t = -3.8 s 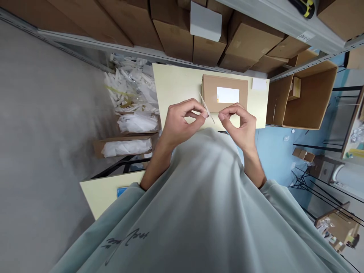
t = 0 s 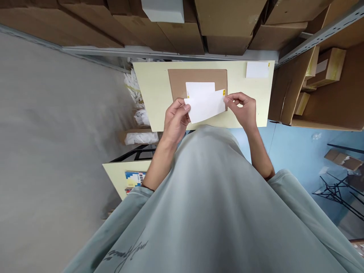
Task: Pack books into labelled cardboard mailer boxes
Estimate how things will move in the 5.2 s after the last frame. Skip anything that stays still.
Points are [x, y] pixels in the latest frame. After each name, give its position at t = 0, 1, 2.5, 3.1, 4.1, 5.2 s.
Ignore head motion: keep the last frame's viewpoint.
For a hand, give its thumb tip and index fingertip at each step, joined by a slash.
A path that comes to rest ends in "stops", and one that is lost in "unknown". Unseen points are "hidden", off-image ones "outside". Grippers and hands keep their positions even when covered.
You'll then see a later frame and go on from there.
white adhesive label with yellow mark: [205, 105] [199, 89] stops
left hand: [189, 103]/[185, 109] [187, 84]/[178, 86] [189, 87]/[181, 89] [190, 86]/[185, 90] [188, 86]/[187, 89] [194, 97]/[188, 91]
right hand: [224, 98]/[224, 100] [211, 86]/[216, 90] [212, 89]/[216, 92] stops

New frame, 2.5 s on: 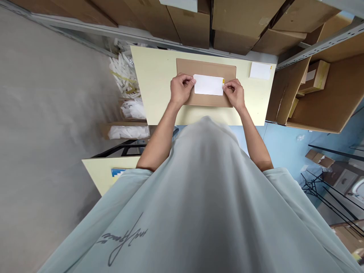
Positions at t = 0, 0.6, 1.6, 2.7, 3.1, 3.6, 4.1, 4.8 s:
left hand: [197, 80]/[189, 81] [198, 79]/[192, 83] [196, 79]/[194, 82] [200, 91]/[194, 85] [206, 90]/[195, 82] [205, 82]/[196, 80] unknown
right hand: [220, 85]/[223, 89] [221, 84]/[223, 89] [220, 84]/[224, 88] [220, 85]/[223, 88] [216, 87]/[221, 85] [217, 80]/[220, 85] [219, 78]/[221, 81] [218, 89]/[222, 79]

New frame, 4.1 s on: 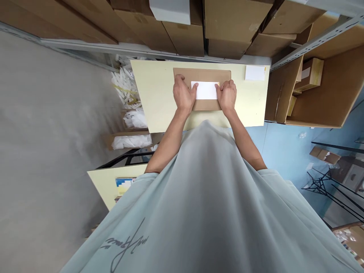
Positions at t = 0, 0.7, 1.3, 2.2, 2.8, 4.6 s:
brown cardboard mailer box: [203, 89] [203, 89] [203, 91] [227, 117] [291, 135] [317, 106]
white adhesive label with yellow mark: [205, 90] [205, 90] [206, 91] [237, 101] [302, 123] hidden
right hand: [215, 82]/[218, 85] [215, 93]/[218, 83] [233, 106]/[232, 102] [255, 138]/[253, 123] [297, 163]/[293, 145] [318, 109]/[308, 108]

